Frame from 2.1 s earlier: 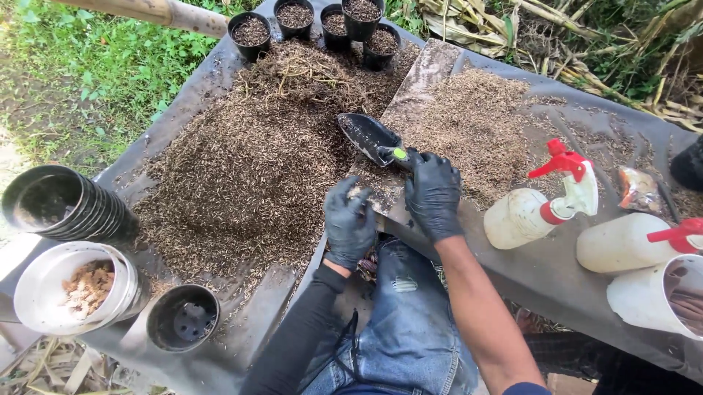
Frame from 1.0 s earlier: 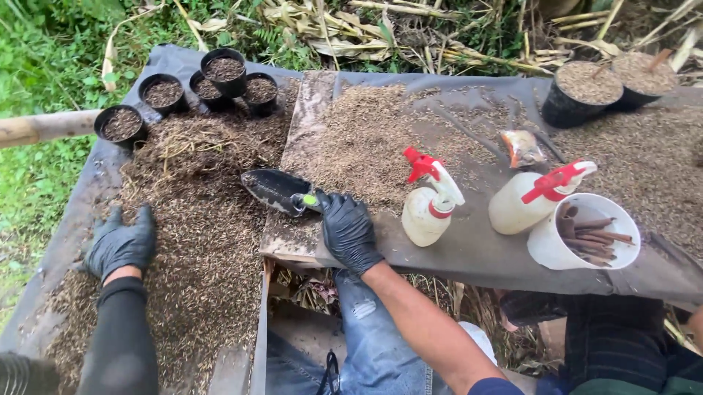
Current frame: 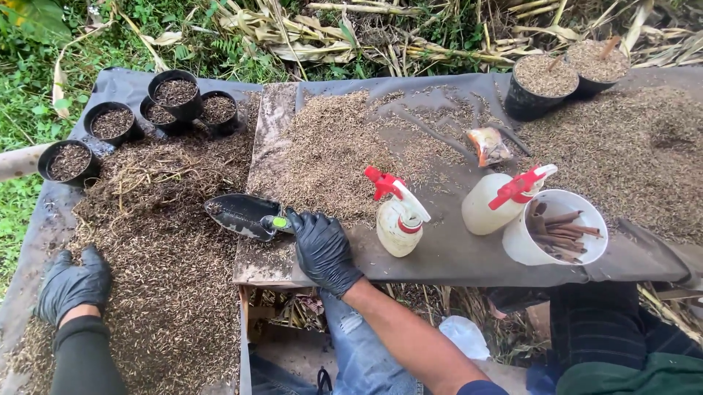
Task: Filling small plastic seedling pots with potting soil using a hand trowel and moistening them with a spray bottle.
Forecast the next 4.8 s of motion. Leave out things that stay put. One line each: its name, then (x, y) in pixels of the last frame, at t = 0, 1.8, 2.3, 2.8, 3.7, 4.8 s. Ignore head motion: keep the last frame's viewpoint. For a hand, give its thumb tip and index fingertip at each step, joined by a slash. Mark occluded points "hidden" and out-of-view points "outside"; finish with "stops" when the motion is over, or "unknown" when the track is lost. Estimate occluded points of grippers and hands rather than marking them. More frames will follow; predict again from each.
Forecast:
right hand: (300, 238)/(297, 210) (307, 238)/(336, 213) (282, 244)/(281, 214) (297, 233)/(293, 218) (301, 238)/(301, 234) (305, 243)/(307, 231)

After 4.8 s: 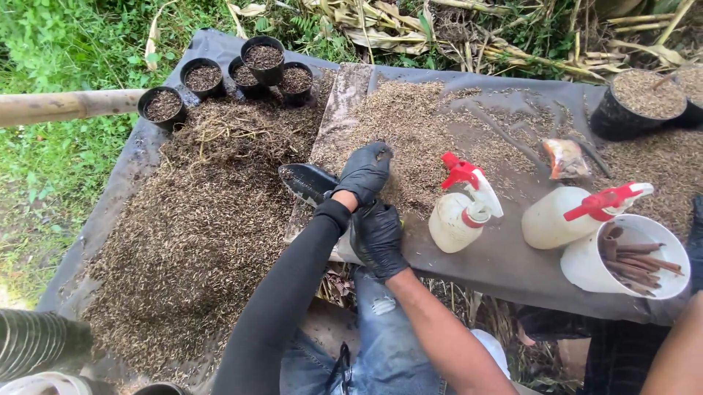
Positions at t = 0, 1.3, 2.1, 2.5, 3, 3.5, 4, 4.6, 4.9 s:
left hand: (387, 153)/(391, 154) (323, 165)/(321, 150) (310, 222)/(309, 207) (316, 317)/(316, 299) (348, 324)/(346, 328) (341, 327)/(341, 338) (342, 327)/(341, 337) (343, 339)/(350, 336) (288, 319)/(279, 308)
right hand: (358, 221)/(361, 209) (368, 176)/(364, 166) (387, 166)/(386, 176) (388, 152)/(390, 146) (387, 146)/(410, 136) (271, 157)/(265, 149) (168, 203)/(160, 179) (311, 208)/(330, 181) (332, 222)/(349, 192)

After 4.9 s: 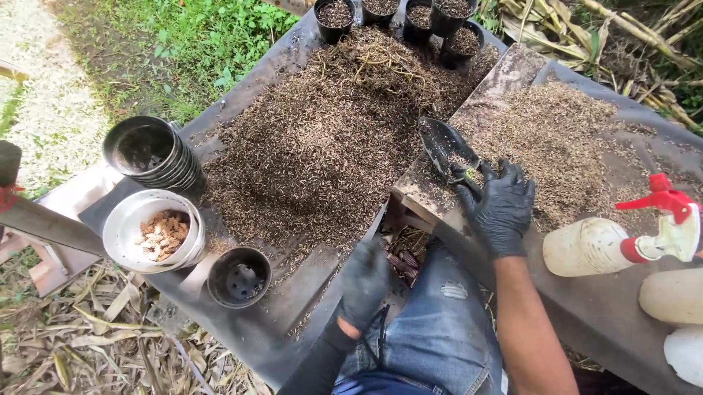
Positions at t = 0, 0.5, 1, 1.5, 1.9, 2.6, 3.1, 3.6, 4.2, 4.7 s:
wide black plastic pot with drainage holes: (238, 278) (238, 278) (238, 278) (238, 278) (238, 278) (238, 278) (238, 278) (238, 278) (238, 278) (278, 286)
left hand: (381, 253)/(379, 240) (323, 154)/(280, 149) (283, 124)/(246, 119) (281, 127)/(284, 112) (319, 113)/(315, 108) (333, 120)/(320, 108) (341, 114)/(322, 100) (351, 96)/(330, 80) (337, 89)/(316, 70) (260, 207)/(249, 174)
right hand: (457, 189)/(484, 169) (459, 189)/(482, 172) (461, 187)/(482, 170) (467, 185)/(486, 171) (471, 187)/(488, 170) (468, 192)/(484, 172) (469, 192)/(486, 173) (468, 187)/(489, 170) (369, 283)/(365, 246) (291, 264)/(281, 254)

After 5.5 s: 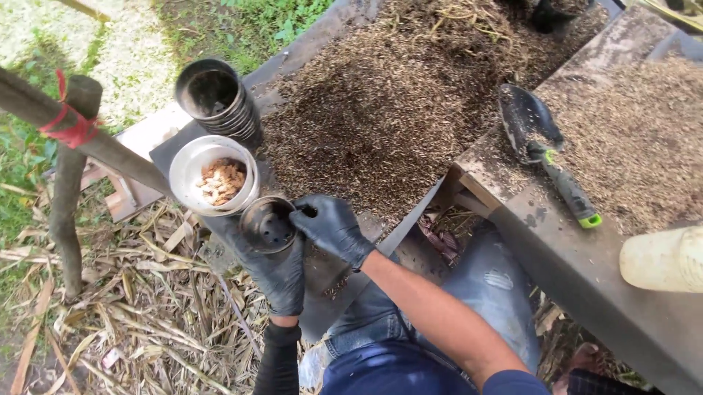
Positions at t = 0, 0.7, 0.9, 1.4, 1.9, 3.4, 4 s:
left hand: (303, 230)/(242, 214) (319, 230)/(254, 227) (352, 239)/(319, 228) (428, 206)/(429, 195) (435, 148)/(439, 134) (376, 81)/(377, 68) (386, 86)/(389, 73)
right hand: (291, 218)/(293, 206) (447, 186)/(452, 177) (535, 174)/(568, 159) (573, 179)/(589, 155) (568, 180)/(592, 148) (583, 176)/(603, 151) (584, 178)/(604, 147)

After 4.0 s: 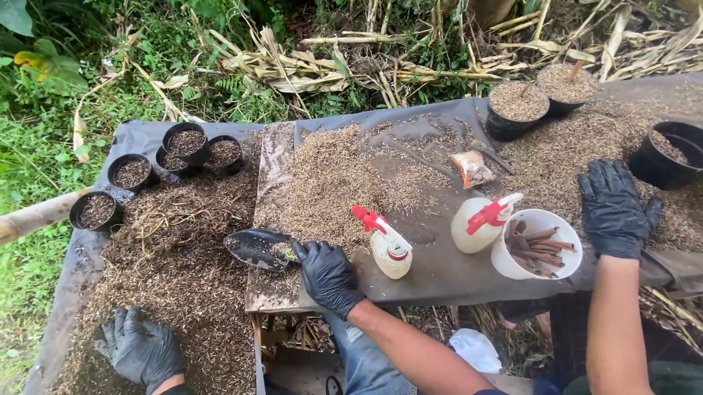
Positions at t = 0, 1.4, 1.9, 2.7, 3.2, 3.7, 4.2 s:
black hand trowel with green-accented handle: (286, 252) (263, 255) (217, 353) (205, 336) (244, 251) (273, 248) (272, 249)
left hand: (142, 317)/(136, 306) (131, 324)/(113, 316) outside outside outside (94, 357)/(38, 377) outside
right hand: (307, 259)/(299, 234) (276, 275)/(269, 254) (206, 332)/(213, 338) (200, 335)/(213, 336) (239, 276)/(245, 269) (271, 273)/(282, 258) (279, 266)/(282, 260)

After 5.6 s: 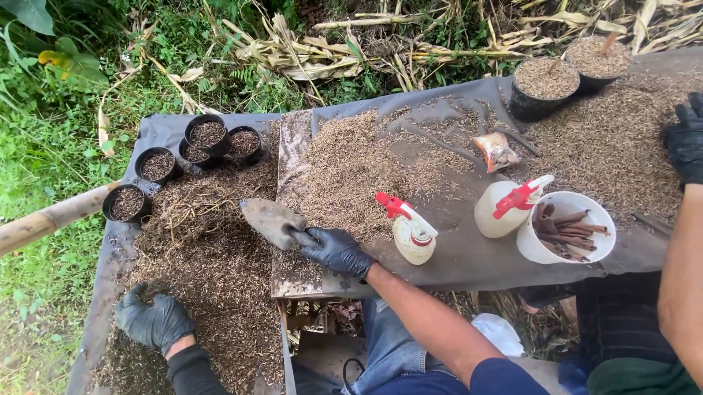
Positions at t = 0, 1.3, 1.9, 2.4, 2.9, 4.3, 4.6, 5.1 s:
black hand trowel with green-accented handle: (291, 232) (250, 376) (188, 334) (263, 286) (308, 268) stops
left hand: (163, 289)/(151, 282) outside outside outside outside unknown
right hand: (304, 255)/(305, 241) (246, 354)/(250, 361) (189, 320)/(176, 321) (269, 276)/(258, 271) (312, 262)/(305, 248) (323, 254)/(324, 252) (324, 256)/(329, 253) (322, 263)/(309, 239)

